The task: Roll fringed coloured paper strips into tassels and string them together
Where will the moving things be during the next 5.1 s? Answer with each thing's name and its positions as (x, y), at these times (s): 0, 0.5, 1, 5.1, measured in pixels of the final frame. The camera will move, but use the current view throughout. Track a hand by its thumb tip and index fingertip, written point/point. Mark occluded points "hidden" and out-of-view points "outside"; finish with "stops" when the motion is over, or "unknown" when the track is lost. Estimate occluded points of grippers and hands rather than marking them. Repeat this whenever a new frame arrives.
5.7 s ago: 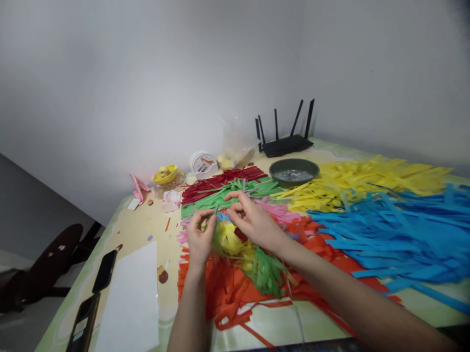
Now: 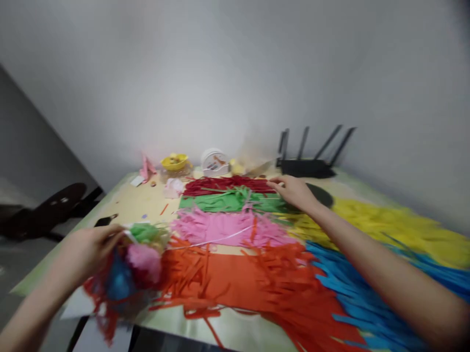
multicoloured paper tassel garland on white string: (126, 272) (160, 341) (167, 295) (89, 291)
left hand: (119, 237)/(120, 237) (154, 281)/(158, 279) (117, 264)/(118, 271) (117, 235)/(129, 228)
right hand: (265, 185)/(266, 187) (168, 269)/(176, 279) (207, 257)/(218, 257) (202, 128)/(193, 118)

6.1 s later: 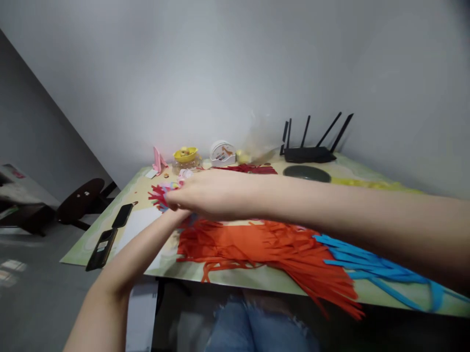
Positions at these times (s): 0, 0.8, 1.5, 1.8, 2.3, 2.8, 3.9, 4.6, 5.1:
multicoloured paper tassel garland on white string: (170, 198) (196, 227) (203, 224) (211, 228) (157, 208) (184, 211) stops
white printed packaging cards: (141, 313) (141, 313) (141, 313) (141, 313) (141, 313) (141, 313) (120, 332) (159, 281) (229, 276)
right hand: (190, 199)/(180, 207) (205, 206)/(206, 210) (209, 199)/(211, 203) (207, 190)/(207, 194) (200, 188)/(198, 193) (199, 183)/(196, 184) (188, 252)/(174, 229) (182, 339)/(176, 287) (256, 283)/(244, 276)

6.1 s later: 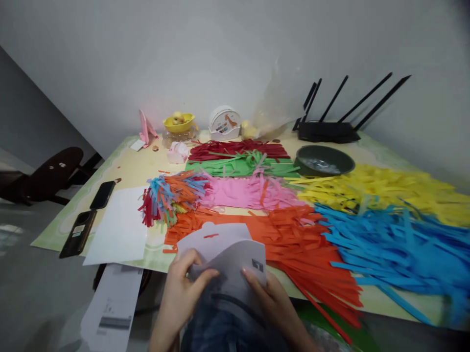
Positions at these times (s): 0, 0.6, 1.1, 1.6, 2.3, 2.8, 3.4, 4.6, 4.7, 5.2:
white printed packaging cards: (226, 269) (234, 279) (231, 279) (234, 279) (225, 252) (219, 239) (230, 268) (231, 282) (232, 285) (230, 303)
left hand: (212, 270)/(195, 277) (208, 258)/(203, 238) (191, 242)/(198, 255) (195, 246)/(193, 264) (194, 245)/(193, 263) (193, 249)/(200, 251) (202, 249)/(194, 231) (195, 246)/(188, 242) (194, 246)/(189, 246) (188, 259)/(201, 264)
right hand: (244, 270)/(238, 281) (238, 267)/(239, 261) (261, 249)/(253, 265) (263, 236)/(264, 258) (253, 247)/(246, 251) (249, 251)/(243, 256) (254, 238)/(261, 219) (263, 246)/(265, 240) (261, 247)/(263, 243) (263, 259)/(252, 268)

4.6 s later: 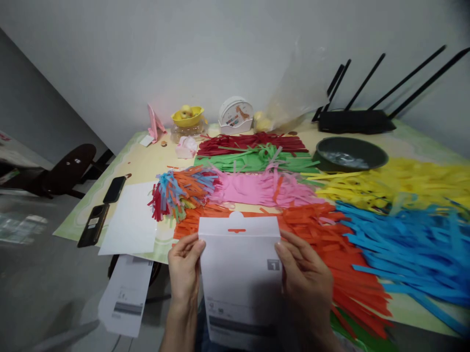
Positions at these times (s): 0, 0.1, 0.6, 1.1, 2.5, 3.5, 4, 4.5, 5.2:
white printed packaging cards: (241, 279) (241, 281) (241, 300) (236, 308) (239, 303) (236, 304) (237, 306) (235, 284) (235, 311)
left hand: (203, 241)/(196, 237) (203, 241)/(197, 241) (196, 254)/(209, 260) (223, 257)/(231, 255) (229, 252)/(232, 245) (227, 255)/(230, 245) (228, 257)/(233, 249) (220, 246)/(228, 246) (209, 240)/(208, 257)
right hand: (276, 244)/(278, 237) (274, 245)/(276, 240) (276, 258)/(264, 266) (261, 259)/(248, 261) (243, 253)/(237, 245) (244, 249)/(241, 245) (246, 246)/(244, 243) unknown

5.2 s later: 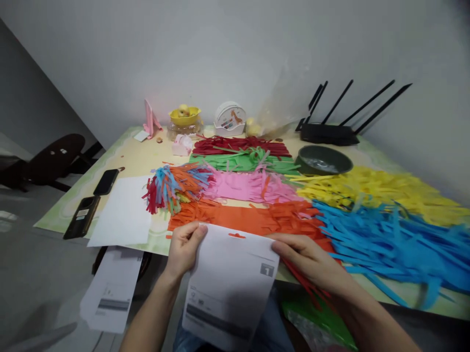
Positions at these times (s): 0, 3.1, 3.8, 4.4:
white printed packaging cards: (229, 286) (249, 251) (144, 299) (130, 278)
left hand: (207, 226)/(205, 242) (175, 252)/(180, 255) (124, 284)/(140, 290) (128, 269)/(131, 276)
right hand: (267, 241)/(267, 257) (269, 208)/(265, 209) (158, 280)/(173, 290) (153, 246)/(150, 238)

